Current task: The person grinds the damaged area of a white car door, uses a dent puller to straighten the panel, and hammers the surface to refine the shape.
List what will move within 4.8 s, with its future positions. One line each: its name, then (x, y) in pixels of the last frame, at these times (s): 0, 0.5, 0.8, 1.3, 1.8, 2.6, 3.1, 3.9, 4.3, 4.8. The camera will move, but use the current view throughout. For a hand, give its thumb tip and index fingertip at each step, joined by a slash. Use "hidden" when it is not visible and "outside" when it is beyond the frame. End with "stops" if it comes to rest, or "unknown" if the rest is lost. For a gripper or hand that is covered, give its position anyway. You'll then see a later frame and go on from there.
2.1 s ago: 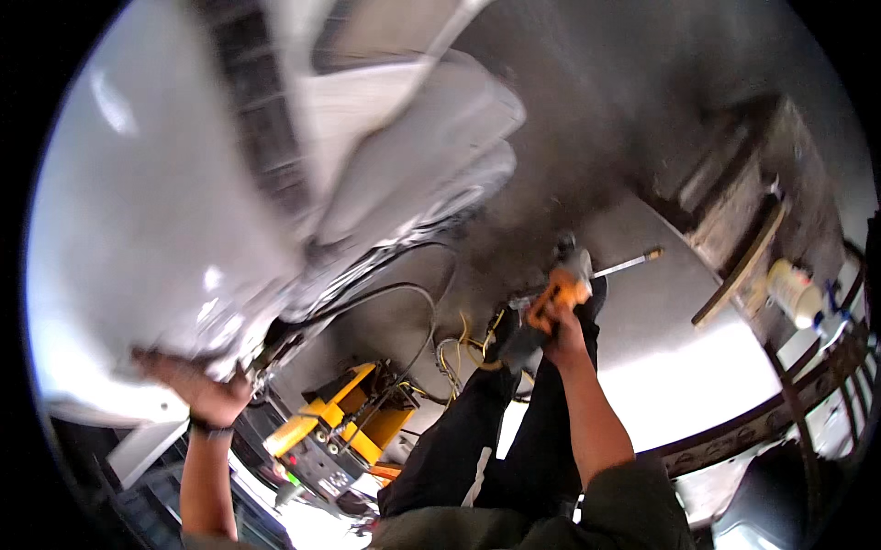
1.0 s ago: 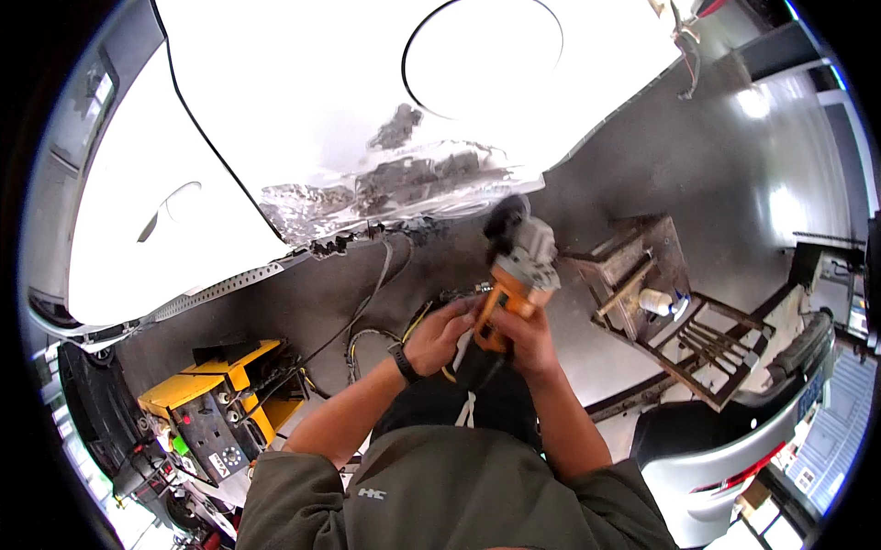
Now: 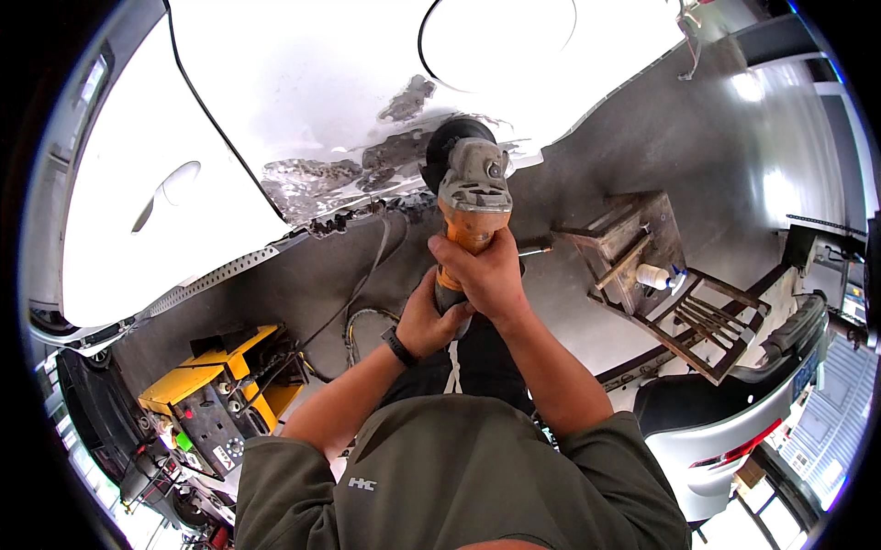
orange and gray angle grinder: (472, 230) (472, 225) (469, 220) (475, 215) (477, 210) (486, 199) (474, 196) (462, 204) (473, 203) (483, 201)
left hand: (475, 305)/(465, 282) (477, 305)/(467, 270) (477, 304)/(468, 272) (480, 301)/(474, 270) (473, 298)/(471, 266) (479, 293)/(478, 260) (472, 295)/(477, 264) (467, 310)/(450, 267) (481, 322)/(443, 265) (493, 326)/(455, 259)
right hand: (436, 242)/(454, 219) (435, 237)/(455, 215) (432, 234)/(456, 212) (436, 222)/(461, 205) (431, 213)/(462, 196) (441, 202)/(471, 190) (432, 204)/(465, 185) (427, 210)/(442, 200) (474, 183)/(446, 192) (484, 183)/(451, 199)

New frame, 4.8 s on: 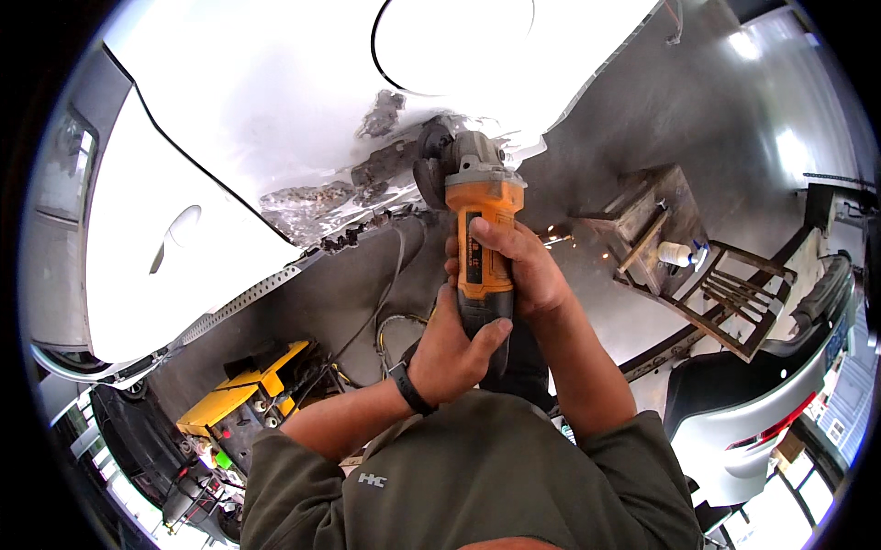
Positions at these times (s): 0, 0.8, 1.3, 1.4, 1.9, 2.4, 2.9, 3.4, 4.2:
orange and gray angle grinder: (485, 231) (490, 230) (487, 228) (484, 227) (471, 238) (470, 243) (481, 239) (470, 241) (483, 224)
left hand: (502, 323)/(471, 274) (499, 316)/(483, 272) (495, 311)/(486, 273) (497, 313)/(488, 277) (477, 318)/(463, 280) (478, 318)/(462, 284) (490, 317)/(473, 287) (485, 312)/(475, 284) (483, 292)/(485, 281)
right hand: (482, 222)/(461, 232) (479, 222)/(464, 231) (470, 225)/(462, 227) (471, 226)/(462, 227) (453, 246)/(446, 245) (461, 246)/(451, 246) (474, 242)/(459, 245) (460, 245)/(452, 241) (459, 233)/(464, 220)

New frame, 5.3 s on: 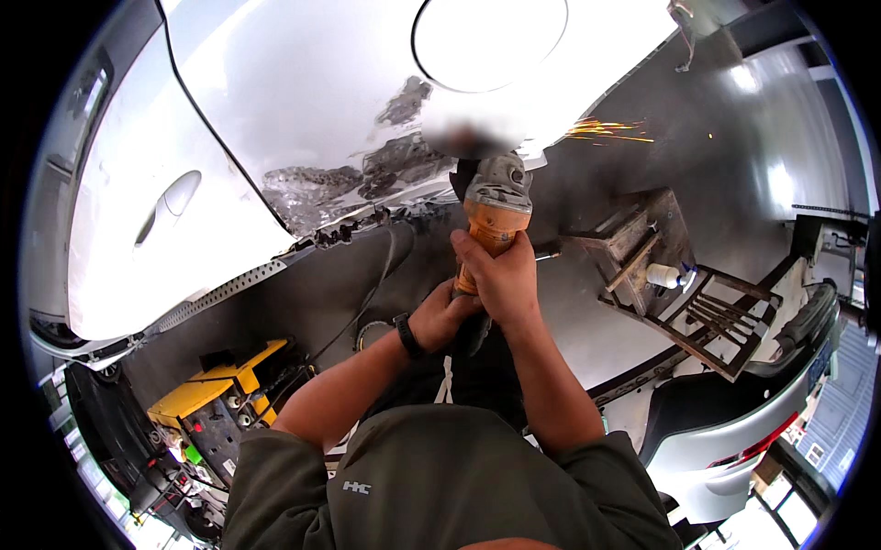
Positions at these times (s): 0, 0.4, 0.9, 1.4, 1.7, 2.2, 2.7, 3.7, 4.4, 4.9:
orange and gray angle grinder: (491, 231) (469, 238) (472, 236) (479, 220) (485, 215) (487, 215) (483, 212) (500, 221) (555, 288) (606, 243)
left hand: (479, 298)/(491, 292) (467, 308)/(480, 299) (465, 301)/(476, 292) (477, 294)/(481, 285) (481, 290)/(484, 279) (478, 291)/(487, 282) (479, 288)/(489, 281) (485, 289)/(492, 281) (514, 343)/(511, 314) (528, 274)/(525, 257)
right hand: (458, 235)/(477, 223) (436, 248)/(461, 229) (438, 243)/(455, 228) (455, 231)/(463, 220) (459, 225)/(466, 218) (454, 222)/(473, 213) (451, 221)/(471, 210) (470, 219)/(483, 214) (573, 283)/(550, 278) (617, 236)/(608, 232)

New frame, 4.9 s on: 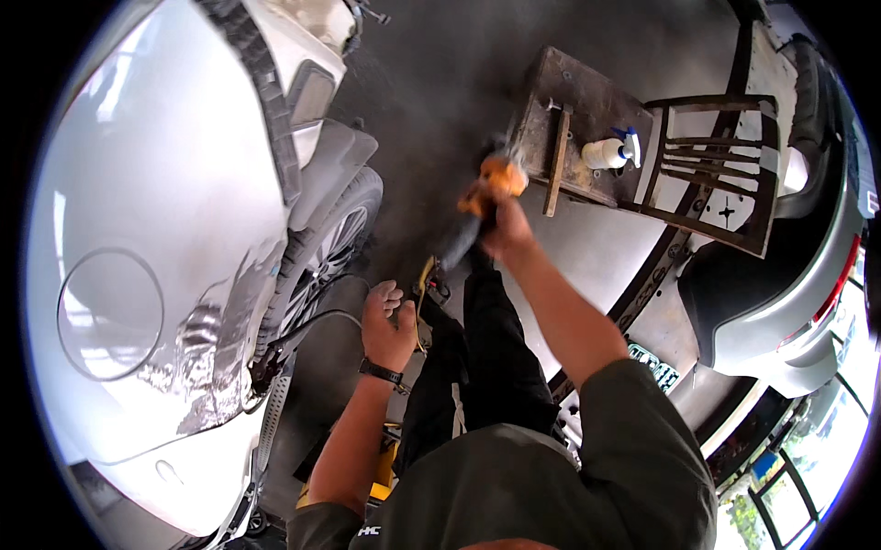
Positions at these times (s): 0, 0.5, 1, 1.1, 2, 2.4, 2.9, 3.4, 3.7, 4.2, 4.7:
orange and gray angle grinder: (483, 197) (447, 145) (413, 197) (419, 198) (411, 196) (418, 206) stops
slide hammer dent puller with black pistol grip: (436, 279) (436, 279) (436, 279) (436, 279) (436, 279) (436, 279) (436, 279) (438, 212) (439, 219) (416, 313) (339, 537)
left hand: (411, 309)/(400, 291) (457, 350)/(453, 344) (430, 307)/(428, 304) (430, 303)/(429, 300) (454, 330)/(455, 328) (452, 323)/(453, 322) (452, 318)/(454, 315) (434, 323)/(435, 318) (436, 336)/(438, 331) (366, 370)/(364, 364) (450, 431)/(463, 428)
right hand: (488, 181)/(478, 180) (437, 140)/(442, 137) (410, 190)/(407, 191) (414, 195)/(414, 194) (399, 197)/(413, 196) (406, 202)/(422, 201) (461, 229)/(475, 232) (459, 236)/(476, 232) (462, 233)/(459, 240) (424, 302)/(427, 315) (370, 421)/(386, 429)

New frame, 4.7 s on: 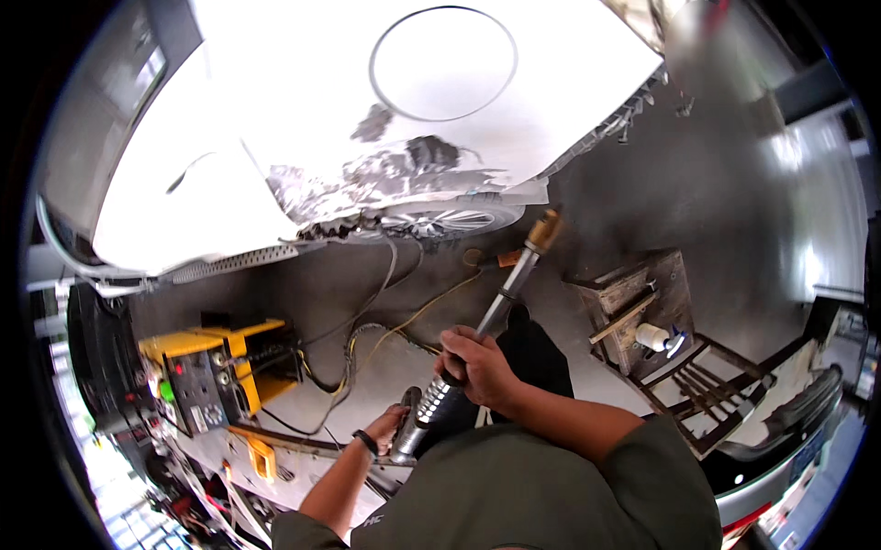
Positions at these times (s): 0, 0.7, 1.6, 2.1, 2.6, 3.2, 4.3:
slide hammer dent puller with black pistol grip: (456, 371) (463, 298) (485, 293) (461, 334) (453, 336) (456, 349) (448, 325)
left hand: (408, 406)/(417, 413) (477, 469)/(491, 462) (480, 501)/(496, 495) (472, 507)/(490, 494) (467, 495)/(469, 488) (502, 443)/(522, 435) (476, 490)/(493, 488)
right hand: (447, 333)/(449, 349) (448, 323)/(454, 334) (427, 312)/(434, 328) (442, 352)/(440, 355) (440, 352)/(438, 355) (472, 361)/(477, 355) (420, 294)/(425, 303)

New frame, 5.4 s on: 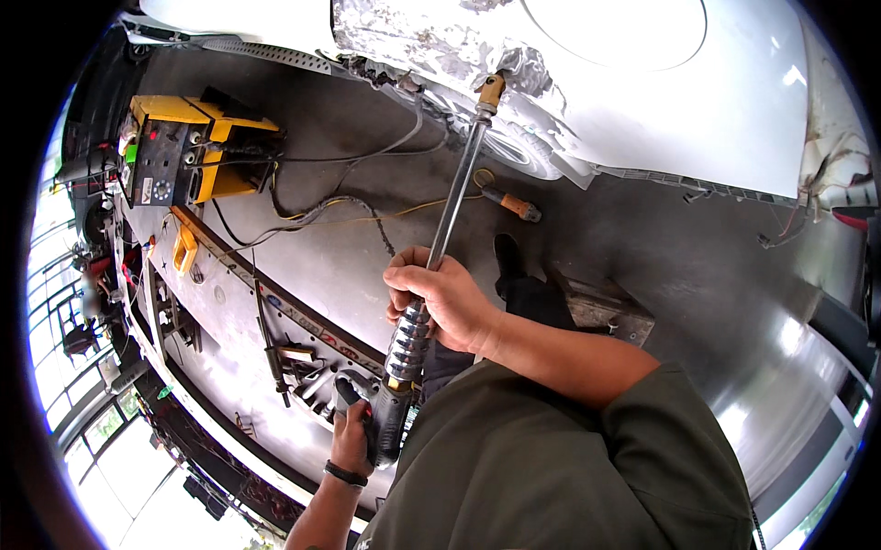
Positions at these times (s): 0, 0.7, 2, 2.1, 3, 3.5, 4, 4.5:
slide hammer dent puller with black pistol grip: (424, 290) (421, 297) (434, 271) (428, 281) (427, 284) (437, 271) (443, 272) (431, 279)
left hand: (354, 403)/(371, 403) (345, 422)/(354, 421) (348, 430)/(350, 424) (334, 437)/(344, 433) (349, 404)/(361, 408) (370, 385)/(365, 384) (377, 395)/(375, 391) (354, 406)/(368, 409)
right hand: (390, 272)/(394, 276) (397, 257)/(391, 271) (453, 114)/(432, 122) (438, 166)/(423, 175) (404, 275)/(402, 273) (423, 266)/(427, 242) (432, 270)/(437, 250) (418, 272)/(419, 264)

